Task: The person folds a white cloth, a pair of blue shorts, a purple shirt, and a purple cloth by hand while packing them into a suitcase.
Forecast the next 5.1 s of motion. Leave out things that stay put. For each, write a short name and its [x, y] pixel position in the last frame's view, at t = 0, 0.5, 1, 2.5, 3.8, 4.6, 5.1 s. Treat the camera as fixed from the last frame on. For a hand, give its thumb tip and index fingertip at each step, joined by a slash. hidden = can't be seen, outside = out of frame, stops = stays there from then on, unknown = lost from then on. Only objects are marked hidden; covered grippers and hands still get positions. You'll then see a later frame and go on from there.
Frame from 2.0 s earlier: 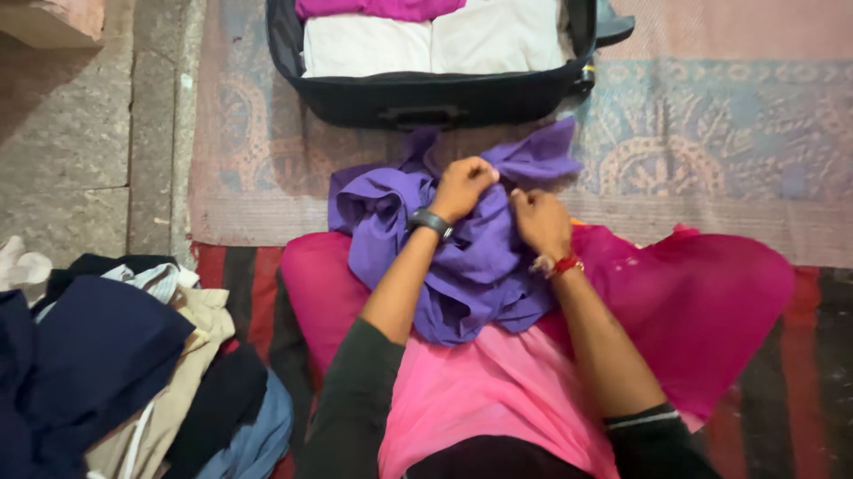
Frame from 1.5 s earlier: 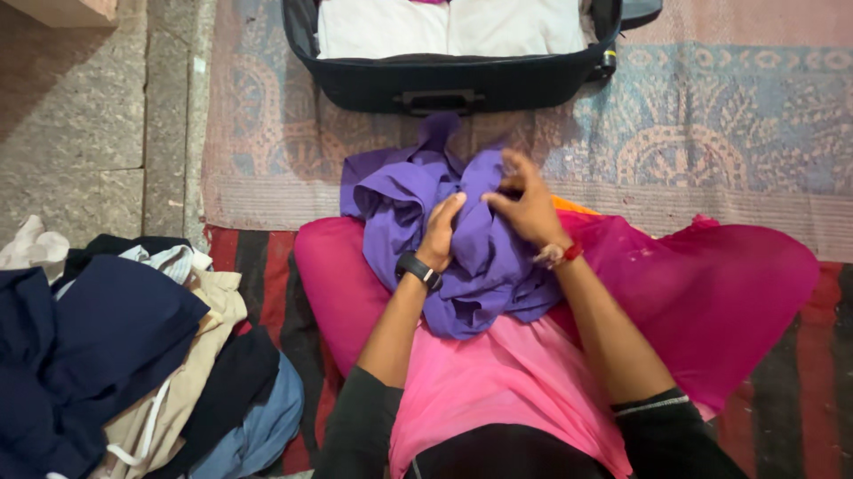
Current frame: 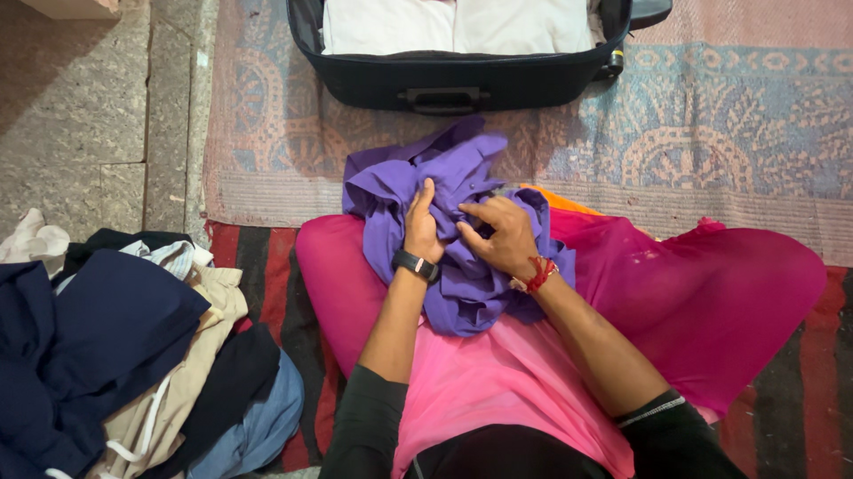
purple button-up shirt: [453, 229] [455, 235] [479, 222] [470, 193] [514, 209] [609, 174] [423, 125]
left hand: [428, 183]/[442, 175] [466, 199]/[477, 190] [460, 250]/[448, 225] [348, 73]/[337, 35] [457, 106]/[451, 95] [489, 230]/[481, 158] [215, 139]/[222, 126]
right hand: [462, 226]/[463, 207] [493, 201]/[498, 181] [588, 180]/[593, 152] [606, 179]/[613, 147] [623, 159]/[609, 143] [795, 144]/[799, 117] [715, 128]/[713, 104]

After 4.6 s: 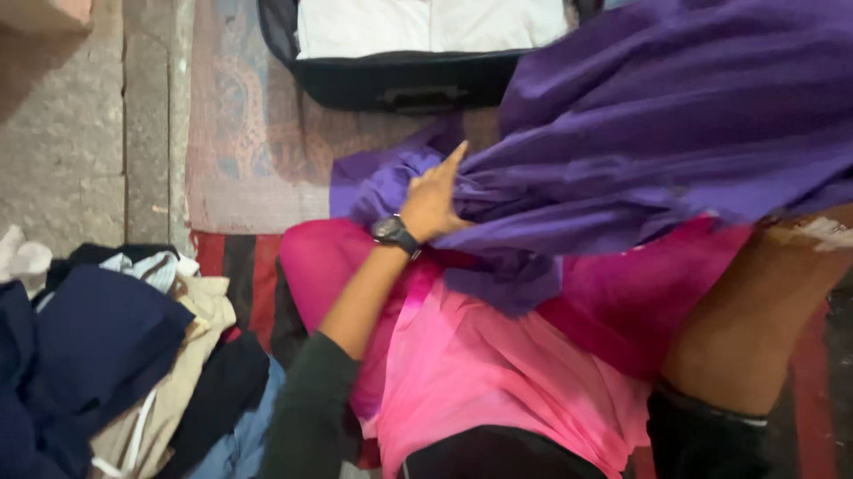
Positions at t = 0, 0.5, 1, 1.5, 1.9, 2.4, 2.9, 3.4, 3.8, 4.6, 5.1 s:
purple button-up shirt: [586, 166] [396, 124] [431, 166] [427, 171] [423, 172] [424, 172] [425, 172] [424, 172] [421, 170] [430, 154] [439, 159]
left hand: [471, 227]/[460, 154] [182, 148]/[189, 134] [463, 197]/[447, 197] [481, 224]/[469, 170] [490, 211]/[474, 205] [487, 207]/[473, 202] [479, 206]/[475, 202] [480, 208]/[475, 206] [448, 184]/[444, 180] [429, 161]/[413, 167] [430, 177]/[431, 184]
right hand: [766, 130]/[769, 102] [689, 115]/[686, 91] [523, 178]/[528, 172] [489, 212]/[498, 191] [499, 198]/[493, 196] [493, 196]/[497, 195] [494, 200]/[495, 200] [497, 198]/[502, 195] [548, 145]/[557, 143] [561, 129]/[575, 125] [555, 167]/[546, 172]

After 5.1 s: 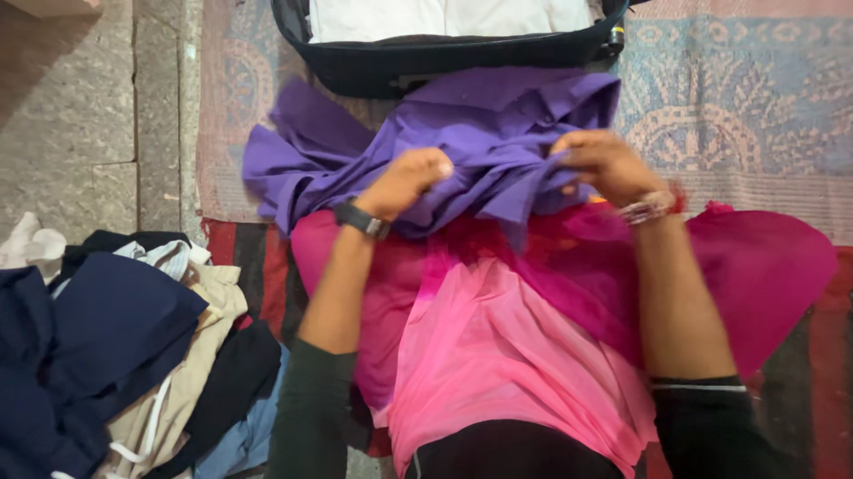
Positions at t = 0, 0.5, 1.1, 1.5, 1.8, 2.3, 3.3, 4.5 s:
purple button-up shirt: [450, 149] [459, 153] [453, 166] [462, 166] [457, 167] [457, 177] [531, 180] [510, 168]
left hand: [442, 167]/[442, 175] [413, 152]/[393, 147] [513, 260]/[503, 254] [441, 199]/[413, 136] [448, 201]/[419, 132] [462, 307]/[472, 299] [422, 177]/[423, 159] [478, 175]/[442, 180]
right hand: [569, 158]/[561, 163] [740, 96]/[716, 94] [565, 167]/[589, 133] [576, 164]/[603, 129] [542, 200]/[541, 169] [536, 172]/[551, 142] [794, 105]/[807, 105] [606, 124]/[653, 83]

